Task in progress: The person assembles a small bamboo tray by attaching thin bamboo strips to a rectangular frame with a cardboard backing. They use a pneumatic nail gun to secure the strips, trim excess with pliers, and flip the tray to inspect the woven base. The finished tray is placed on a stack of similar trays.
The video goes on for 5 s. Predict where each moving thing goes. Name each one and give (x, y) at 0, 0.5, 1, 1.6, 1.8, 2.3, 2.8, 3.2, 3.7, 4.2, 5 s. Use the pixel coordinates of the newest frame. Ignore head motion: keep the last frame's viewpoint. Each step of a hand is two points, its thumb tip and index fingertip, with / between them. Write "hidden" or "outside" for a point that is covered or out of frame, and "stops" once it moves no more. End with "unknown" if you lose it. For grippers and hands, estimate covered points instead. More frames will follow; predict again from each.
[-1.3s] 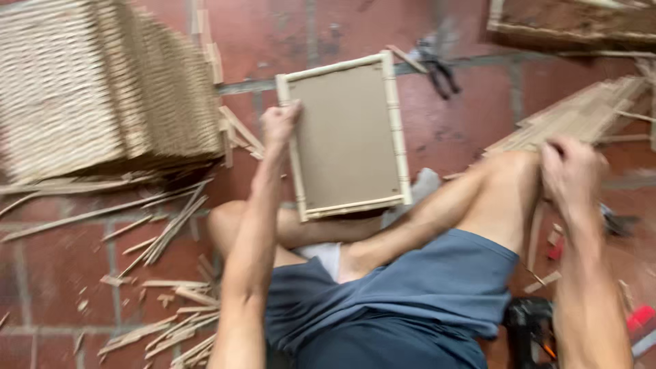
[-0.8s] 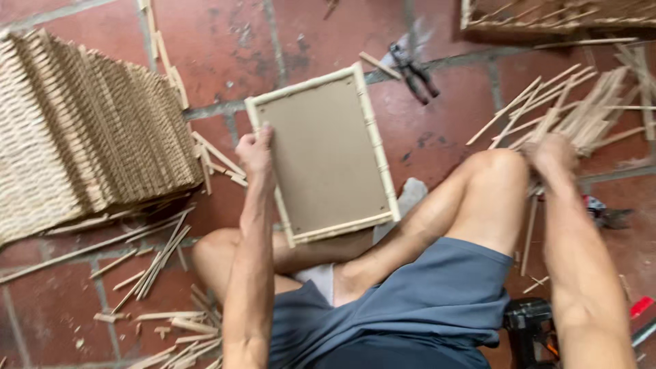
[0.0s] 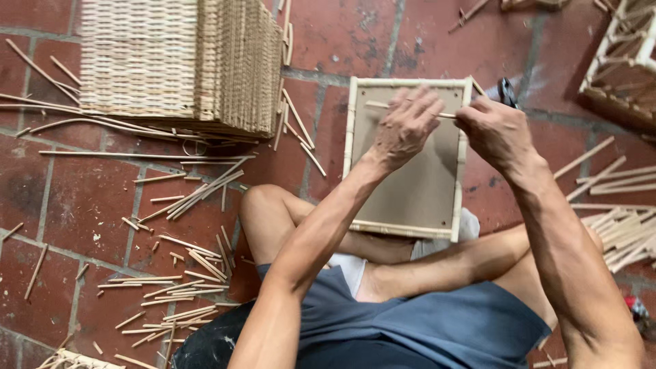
black pneumatic nail gun: outside outside outside outside outside (573, 217) (476, 120) (466, 117) (457, 119) (427, 118) (392, 116)
thin bamboo strip: (412, 111) (421, 93) (422, 98) (422, 98) (420, 97) (420, 94) (417, 88) stops
left hand: (435, 121)/(438, 102) (420, 95)/(427, 89) (424, 100)/(435, 96) (426, 98)/(441, 95) (427, 97)/(442, 98) (424, 89)/(440, 90) (426, 86)/(442, 89) (430, 87)/(442, 90) (426, 82)/(428, 75) (403, 68)/(391, 43) (367, 50)/(368, 36)
right hand: (460, 118)/(462, 116) (459, 93)/(461, 87) (635, 332)/(634, 336) outside outside (560, 252)/(602, 229) (492, 145)/(491, 121) (485, 144)/(483, 117) (466, 146)/(471, 120) (450, 146)/(442, 120) (428, 143)/(415, 115)

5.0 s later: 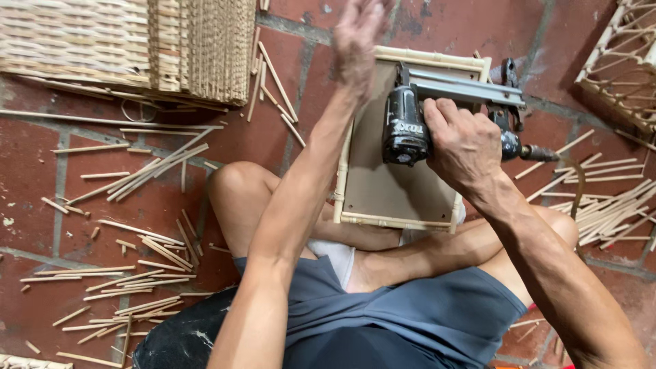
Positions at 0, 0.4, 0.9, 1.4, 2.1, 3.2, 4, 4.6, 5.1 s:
bamboo-framed tray with cardboard backing: (410, 140) (407, 139) (408, 139) (406, 142) (405, 141) (402, 157) stops
black pneumatic nail gun: (430, 118) (402, 112) (453, 154) (522, 360) (487, 348) (430, 185) (436, 193) (413, 217) (396, 206)
left hand: (373, 9)/outside (371, 37)/(371, 41) (366, 34)/(366, 36) (350, 141)/(342, 132) (363, 66)/(357, 41) (381, 206)/(391, 216) (397, 235)/(401, 229) (380, 259)/(390, 242) (358, 246)/(370, 234)
right hand: (435, 133)/(427, 102) (413, 127)/(403, 95) (459, 167)/(454, 134) (515, 358)/(544, 356) (457, 338)/(487, 349) (426, 257)/(430, 228) (430, 259)/(420, 238) outside outside

